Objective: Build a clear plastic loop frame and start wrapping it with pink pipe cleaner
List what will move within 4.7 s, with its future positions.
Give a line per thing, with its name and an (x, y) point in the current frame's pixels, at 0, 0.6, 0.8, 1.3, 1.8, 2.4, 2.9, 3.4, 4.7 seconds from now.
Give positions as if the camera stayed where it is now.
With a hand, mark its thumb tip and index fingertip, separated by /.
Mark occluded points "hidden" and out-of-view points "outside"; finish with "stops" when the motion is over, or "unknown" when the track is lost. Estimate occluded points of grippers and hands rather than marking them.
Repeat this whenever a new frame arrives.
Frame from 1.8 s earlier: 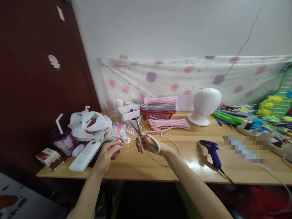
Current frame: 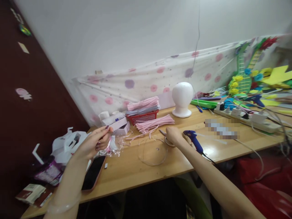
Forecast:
thin clear plastic strand: hidden (142, 118) (142, 116) (142, 121) (146, 128) (149, 132) (149, 136) (149, 137) (153, 140)
left hand: (112, 129)/(113, 133) (138, 120)/(134, 122) (136, 119)/(131, 124) (134, 119)/(129, 126) (139, 127)/(135, 135) (142, 137)/(141, 137) (138, 145)/(141, 142) (137, 146)/(140, 142) (141, 149)/(143, 145)
right hand: (162, 132)/(165, 134) (142, 115)/(146, 122) (149, 113)/(150, 119) (153, 125)/(154, 124) (156, 127)/(157, 127) (161, 130)/(161, 131) (165, 135)/(160, 133) (164, 136)/(159, 135) (166, 140)/(163, 138)

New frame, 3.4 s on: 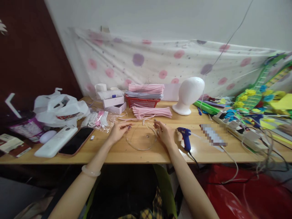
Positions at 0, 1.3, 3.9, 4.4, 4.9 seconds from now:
left hand: (129, 128)/(132, 125) (131, 132)/(135, 128) (131, 132)/(132, 131) stops

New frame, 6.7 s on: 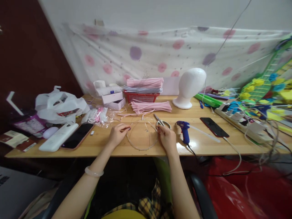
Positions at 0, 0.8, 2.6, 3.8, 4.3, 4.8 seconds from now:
left hand: (129, 128)/(131, 128) (129, 128)/(130, 128) (89, 140)/(76, 134) (86, 140)/(74, 137) unknown

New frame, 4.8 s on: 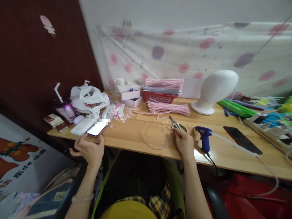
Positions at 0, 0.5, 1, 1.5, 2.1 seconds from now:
left hand: (101, 135)/(86, 135) (107, 128)/(96, 120) (113, 125)/(100, 112) (111, 126)/(97, 112) (111, 126)/(97, 111)

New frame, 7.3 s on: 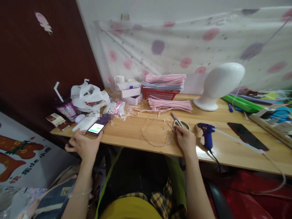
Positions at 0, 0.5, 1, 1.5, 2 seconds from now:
left hand: (101, 131)/(81, 128) (101, 132)/(82, 129) (101, 131)/(83, 129) (110, 127)/(101, 116) (114, 122)/(105, 112)

